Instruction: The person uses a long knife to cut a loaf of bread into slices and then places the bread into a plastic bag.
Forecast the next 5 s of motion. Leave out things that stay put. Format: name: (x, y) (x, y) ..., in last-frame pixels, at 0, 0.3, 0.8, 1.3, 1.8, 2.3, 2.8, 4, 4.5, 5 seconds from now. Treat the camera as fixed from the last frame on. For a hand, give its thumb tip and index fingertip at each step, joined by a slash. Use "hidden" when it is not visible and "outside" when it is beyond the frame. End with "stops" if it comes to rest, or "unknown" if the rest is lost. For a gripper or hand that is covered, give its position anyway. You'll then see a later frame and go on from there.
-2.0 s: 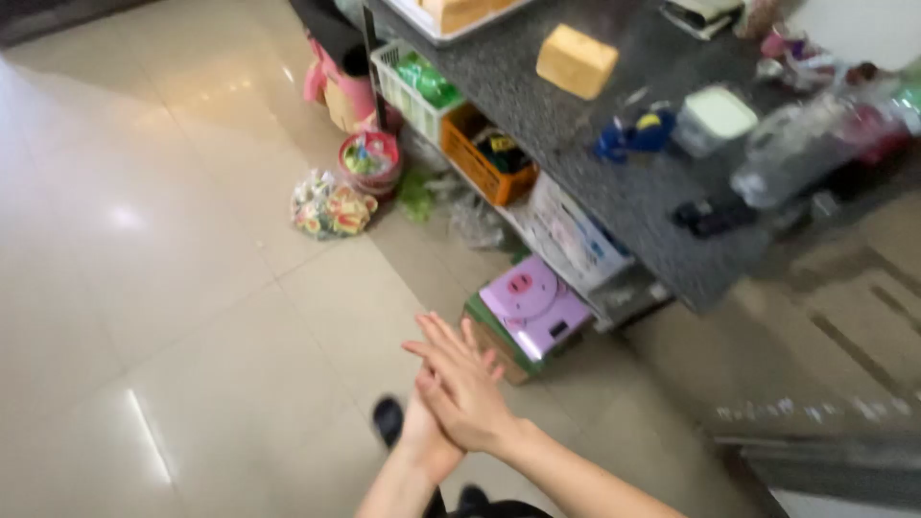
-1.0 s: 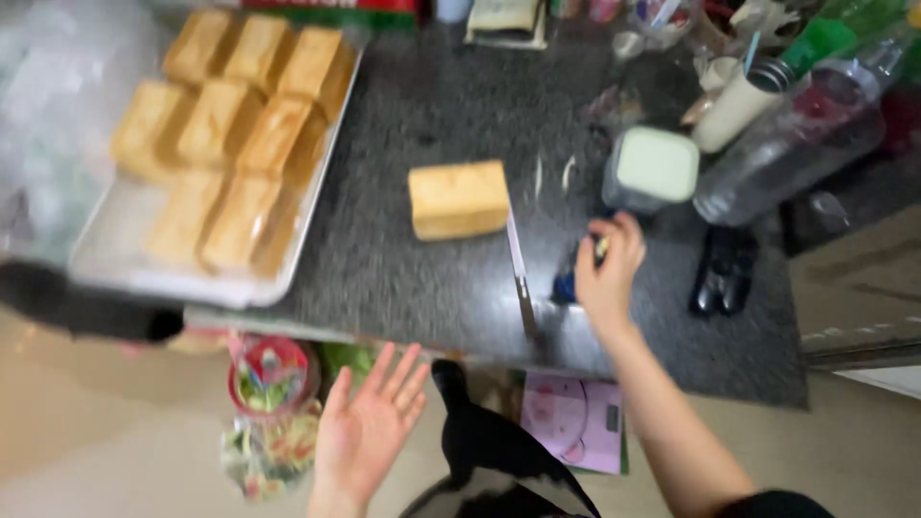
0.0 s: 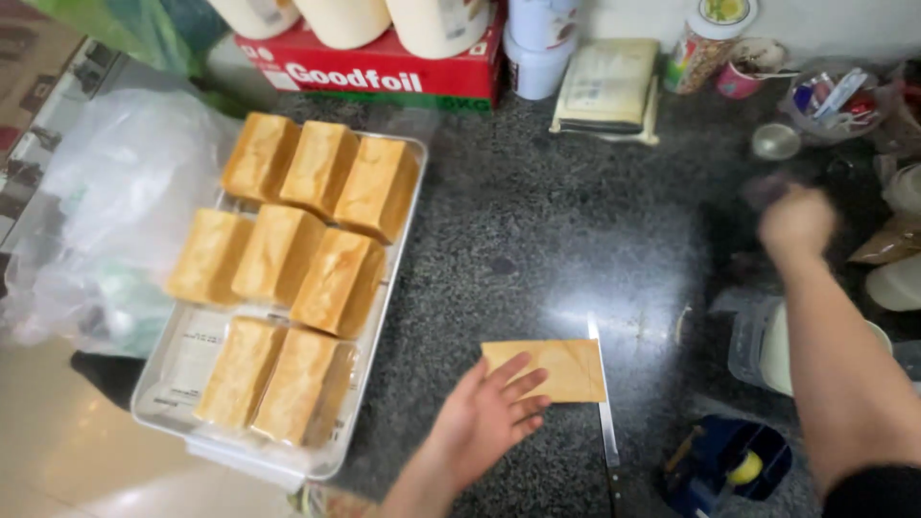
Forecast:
dark patterned cloth: (770, 194) (823, 350) outside outside outside outside stops
long bread knife with wooden handle: (604, 410) (604, 410) (604, 410) (604, 410) (604, 410) (604, 410) (601, 431) (604, 435) (606, 423) (609, 416)
left hand: (484, 361)/(530, 357) (571, 367)/(622, 389) (739, 493)/(765, 465) outside (679, 467)/outside (584, 433)/(637, 468) (456, 417)/(454, 392) (458, 419)/(458, 397) (459, 423)/(460, 401) (459, 426)/(460, 403)
right hand: (788, 185)/(779, 192) outside/(886, 290) outside outside outside outside (615, 511)/(632, 490) outside/(641, 502) outside/(644, 500) (631, 516)/(647, 498)

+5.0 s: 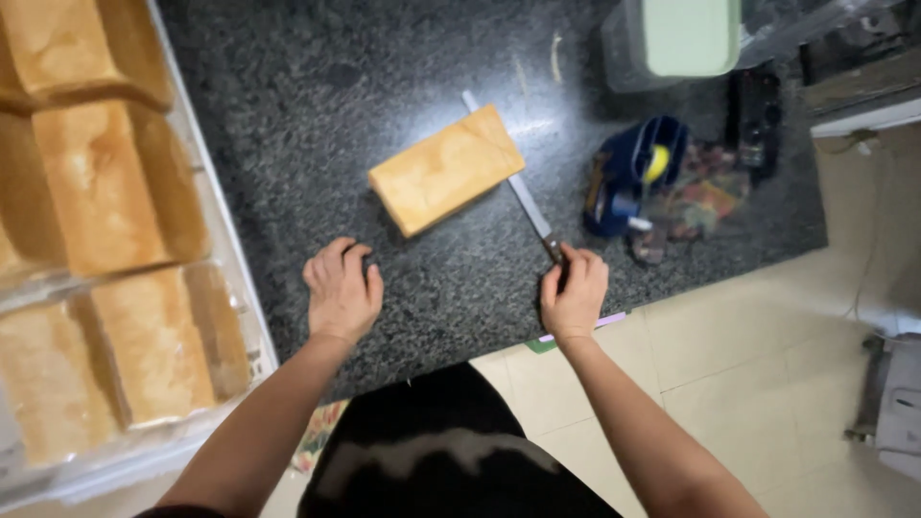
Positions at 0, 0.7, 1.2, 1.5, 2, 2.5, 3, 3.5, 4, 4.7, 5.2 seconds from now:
long bread knife with wooden handle: (520, 189) (534, 203) (547, 200) (538, 215) (488, 244) (490, 243) (490, 255) (466, 215) (434, 165) (436, 169) (458, 207)
left hand: (374, 273)/(363, 250) (372, 274)/(361, 251) (362, 256)/(345, 232) (416, 229)/(380, 185) (467, 205)/(431, 127) (465, 207)/(431, 129) (447, 228)/(393, 140) (421, 236)/(354, 171) (420, 238)/(358, 173) stops
right hand: (556, 267)/(565, 246) (549, 272)/(561, 254) (568, 266)/(572, 258) (544, 286)/(556, 265) (542, 287)/(547, 265) (547, 290)/(554, 266) (545, 303)/(551, 282) (526, 263)/(530, 241) (496, 217)/(499, 196) (499, 227)/(503, 206) (514, 258)/(519, 238)

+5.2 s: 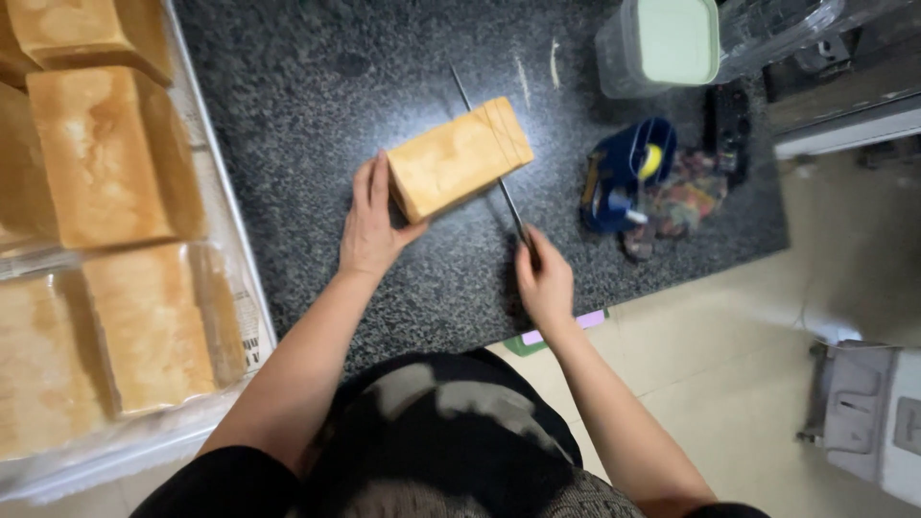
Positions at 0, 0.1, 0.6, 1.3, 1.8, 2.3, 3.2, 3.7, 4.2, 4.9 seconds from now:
long bread knife with wooden handle: (499, 178) (481, 139) (509, 203) (503, 193) (512, 224) (487, 148) (511, 218) (487, 155) (496, 180) (496, 183)
right hand: (523, 246)/(528, 226) (511, 215)/(516, 198) (533, 277)/(538, 257) (527, 266)/(532, 248) (534, 298)/(541, 278) (510, 224)/(515, 206) (532, 293)/(538, 273) (509, 229)/(513, 209) (517, 245)/(521, 227) (518, 251)/(522, 233)

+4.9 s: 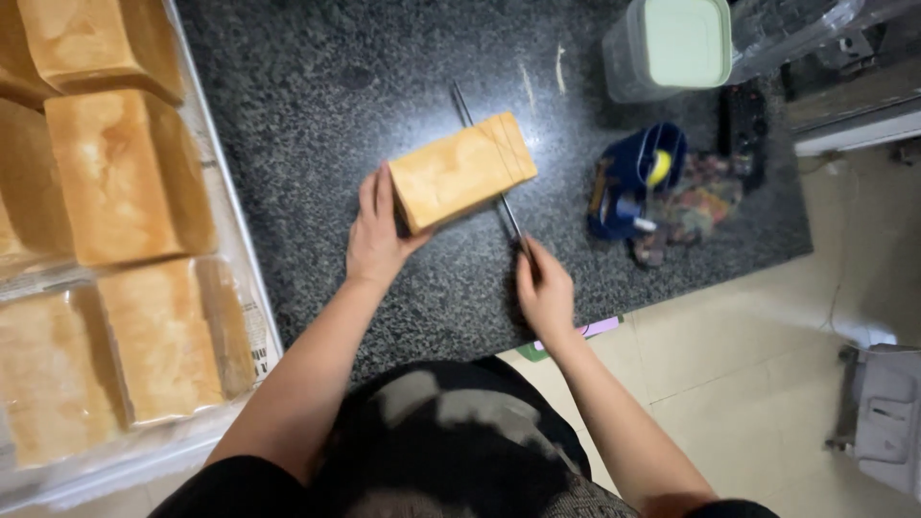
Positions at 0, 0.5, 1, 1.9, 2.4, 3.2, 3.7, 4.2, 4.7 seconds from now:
long bread knife with wooden handle: (499, 190) (517, 236) (504, 194) (509, 183) (530, 194) (518, 198) (518, 226) (485, 141) (502, 226)
left hand: (433, 233)/(379, 164) (433, 228)/(379, 160) (436, 225)/(380, 160) (436, 224)/(380, 155) (434, 215)/(382, 153) (501, 196)/(481, 110) (490, 191)/(477, 111) (487, 193)/(473, 113) (483, 193)/(469, 111)
right hand: (523, 257)/(527, 239) (541, 309)/(548, 288) (524, 257)/(530, 238) (524, 259)/(531, 239) (539, 296)/(553, 275) (533, 295)/(544, 266) (536, 323)/(547, 292) (503, 216)/(509, 192) (521, 324)/(525, 311)

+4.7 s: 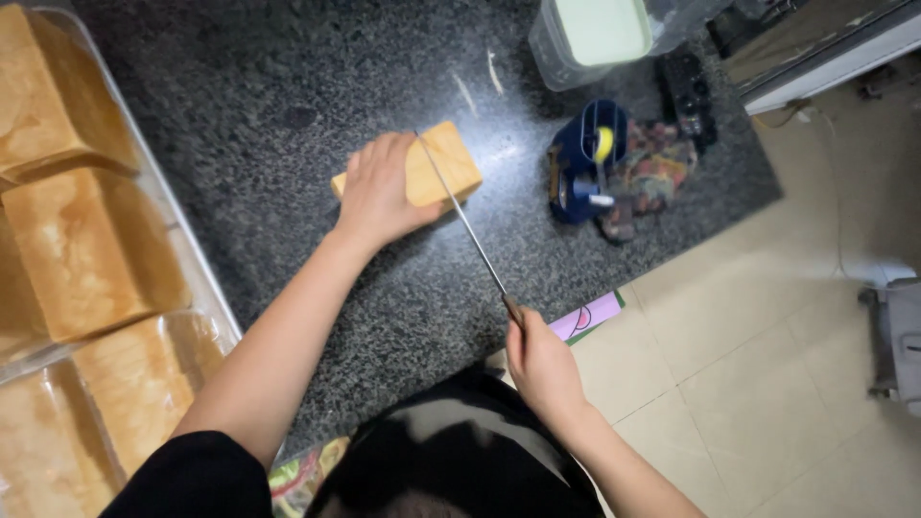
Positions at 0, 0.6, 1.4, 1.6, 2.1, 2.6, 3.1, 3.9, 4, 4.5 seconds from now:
long bread knife with wooden handle: (471, 233) (460, 221) (470, 244) (452, 207) (465, 233) (427, 166) (455, 218) (445, 204) (433, 178) (464, 238)
right hand: (510, 325)/(512, 312) (499, 310)/(501, 295) (506, 324)/(507, 302) (487, 282)/(488, 263) (499, 314)/(499, 293) (461, 238)/(459, 228) (487, 290)/(486, 269) (473, 265)/(473, 242) (464, 249)/(465, 228) (497, 312)/(503, 285)

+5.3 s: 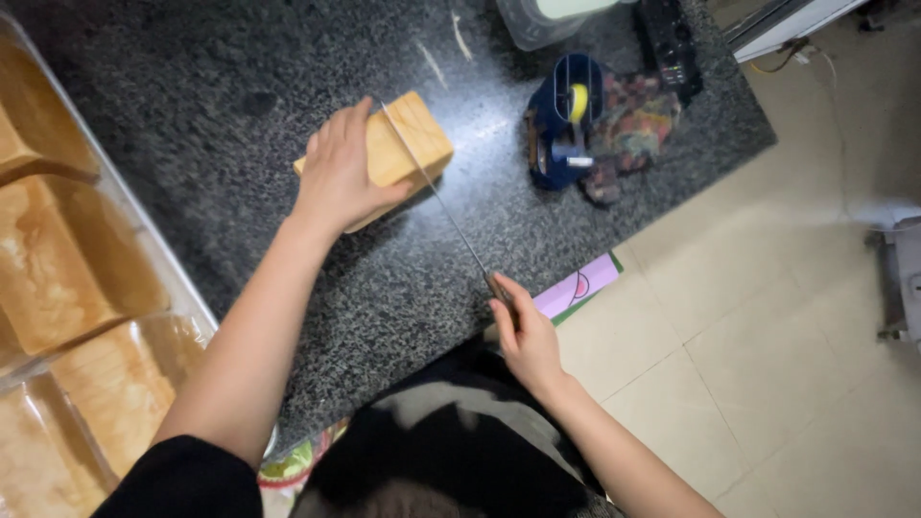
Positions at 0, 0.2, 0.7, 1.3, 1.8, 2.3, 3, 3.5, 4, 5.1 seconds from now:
long bread knife with wooden handle: (446, 211) (430, 167) (422, 190) (396, 157) (425, 206) (382, 145) (382, 147) (413, 192) (426, 216) (394, 169)
right hand: (494, 305)/(500, 278) (481, 271)/(487, 239) (468, 275)/(469, 244) (441, 229)/(440, 201) (474, 292)/(475, 262) (424, 217)/(425, 190) (423, 221)/(423, 194) (455, 266)/(457, 240) (469, 296)/(472, 269) (434, 240)/(431, 216)

